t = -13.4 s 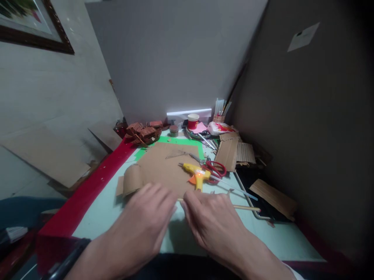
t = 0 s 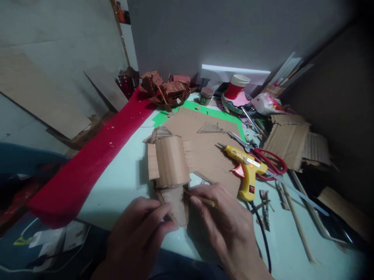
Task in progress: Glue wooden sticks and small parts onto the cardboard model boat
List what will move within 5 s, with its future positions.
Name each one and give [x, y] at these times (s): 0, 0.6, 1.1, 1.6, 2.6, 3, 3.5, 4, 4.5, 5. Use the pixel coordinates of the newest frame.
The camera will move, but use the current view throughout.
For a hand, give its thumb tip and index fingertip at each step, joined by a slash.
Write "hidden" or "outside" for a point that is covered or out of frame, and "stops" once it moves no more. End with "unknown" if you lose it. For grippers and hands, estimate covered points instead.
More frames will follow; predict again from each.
cardboard model boat: [171, 171] [171, 170] [167, 172] [167, 171] [163, 171] [166, 172] [171, 170] [177, 168] [181, 169] [189, 170]
wooden stick: [202, 199] [203, 191] [203, 193] [203, 194] [237, 198] [192, 202] [199, 203] [207, 204] [198, 206] hidden
left hand: [167, 218]/[173, 208] [163, 218]/[169, 207] [163, 213]/[182, 200] [170, 225]/[186, 204] [160, 220]/[183, 203] [159, 220]/[182, 204] [156, 219]/[182, 203] [160, 217]/[189, 204] [169, 214]/[171, 194] [178, 211]/[170, 190]
right hand: [199, 199]/[191, 199] [201, 190]/[199, 196] [201, 188]/[200, 199] [203, 188]/[202, 199] [227, 204]/[228, 217] [217, 217]/[199, 210] [201, 213]/[195, 215] [203, 204]/[203, 211] [204, 205]/[205, 212] [204, 208]/[203, 210]

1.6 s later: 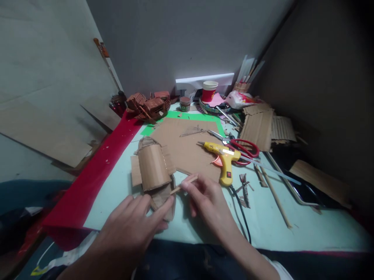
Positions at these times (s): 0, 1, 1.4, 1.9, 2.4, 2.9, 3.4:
cardboard model boat: [154, 173] [151, 174] [154, 175] [158, 172] [162, 169] [163, 169] [170, 168]
wooden stick: [183, 185] [202, 180] [175, 193] [179, 192] [184, 191] [175, 193] hidden
left hand: [162, 218]/[174, 198] [155, 216]/[172, 198] [154, 217]/[173, 200] [151, 216]/[173, 199] [153, 213]/[176, 198] [160, 208]/[158, 190] [164, 203]/[159, 188]
right hand: [182, 180]/[184, 190] [195, 186]/[198, 197] [196, 202]/[181, 198] [181, 200]/[178, 203] [180, 191]/[181, 197] stops

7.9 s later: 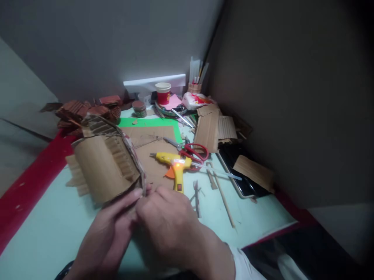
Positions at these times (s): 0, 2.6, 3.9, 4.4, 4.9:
cardboard model boat: hidden [125, 167] [105, 169] [109, 167] [109, 167]
wooden stick: [224, 199] hidden hidden [226, 211] [157, 260]

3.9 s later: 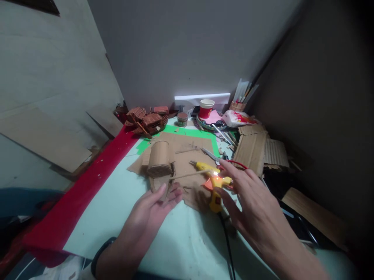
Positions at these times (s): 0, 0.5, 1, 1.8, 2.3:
wooden stick: hidden [283, 240] [224, 251] [215, 220] [183, 180]
left hand: [166, 185]/[172, 184] [162, 196]/[170, 194] unknown
right hand: [223, 189]/[218, 165] [266, 232]/[248, 219] [220, 241]/[227, 195] [224, 232]/[220, 264] [213, 190]/[221, 190]

